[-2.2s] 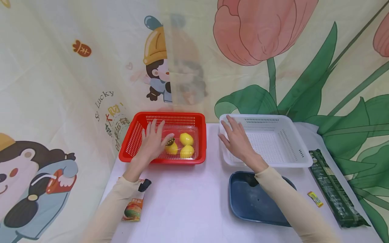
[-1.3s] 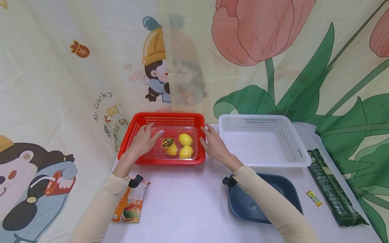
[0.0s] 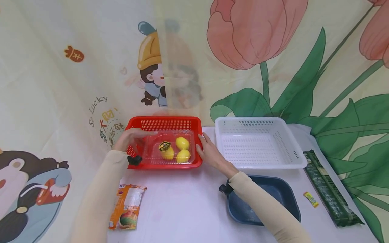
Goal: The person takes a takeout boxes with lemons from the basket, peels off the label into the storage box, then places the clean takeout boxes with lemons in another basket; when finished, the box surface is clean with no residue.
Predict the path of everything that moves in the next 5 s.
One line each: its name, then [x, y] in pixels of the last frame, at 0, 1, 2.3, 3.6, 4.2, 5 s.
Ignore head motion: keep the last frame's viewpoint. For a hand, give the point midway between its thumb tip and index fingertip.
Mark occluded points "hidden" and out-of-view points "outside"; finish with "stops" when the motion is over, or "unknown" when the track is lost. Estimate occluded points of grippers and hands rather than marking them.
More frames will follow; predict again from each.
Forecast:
clear plastic takeout box with lemons: [170, 147] [169, 146] [161, 139] [154, 167] [160, 194] [170, 203]
round black and gold label sticker: [164, 146] [167, 143] [157, 137] [147, 168] [153, 195] [166, 203]
left hand: [151, 135] [156, 131] [146, 123] [136, 147] [139, 168] [149, 178]

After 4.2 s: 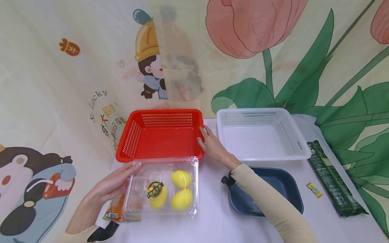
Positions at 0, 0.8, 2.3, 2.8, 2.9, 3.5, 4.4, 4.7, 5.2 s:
clear plastic takeout box with lemons: [162, 188] [172, 197] stops
round black and gold label sticker: [154, 190] [167, 197] [167, 197] [167, 197] [165, 199] [167, 198] [182, 189] [200, 180] [233, 176]
left hand: [140, 163] [151, 172] stops
right hand: [198, 133] [198, 133] [171, 158] [162, 195] [163, 198] [164, 201] [180, 193] [199, 183] [231, 176]

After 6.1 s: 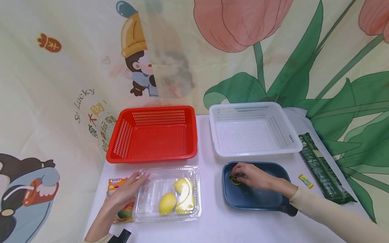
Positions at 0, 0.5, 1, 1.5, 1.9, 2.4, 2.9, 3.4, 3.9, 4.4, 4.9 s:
clear plastic takeout box with lemons: [168, 194] [168, 194] [168, 194] [168, 194] [168, 195] [167, 195] [168, 194] [168, 194] [169, 194] [170, 194] [172, 179]
left hand: [143, 173] [144, 174] [144, 173] [145, 173] [144, 174] [146, 175] [147, 173] [147, 172] [148, 173] [147, 172] [148, 156]
right hand: [234, 179] [235, 179] [238, 177] [235, 157] [257, 121] [284, 113] [288, 117] [286, 120] stops

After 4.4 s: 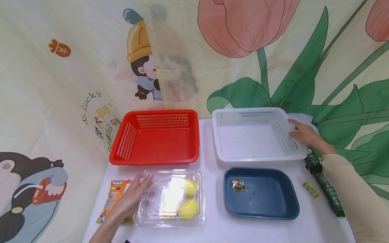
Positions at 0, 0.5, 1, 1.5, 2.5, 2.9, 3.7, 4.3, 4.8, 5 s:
clear plastic takeout box with lemons: [171, 198] [173, 183] [191, 154] [223, 137] [259, 119] [258, 123] [256, 127] [256, 129] stops
left hand: [149, 174] [149, 158] [167, 131] [200, 116] [231, 105] [231, 110] [227, 114] [228, 117] stops

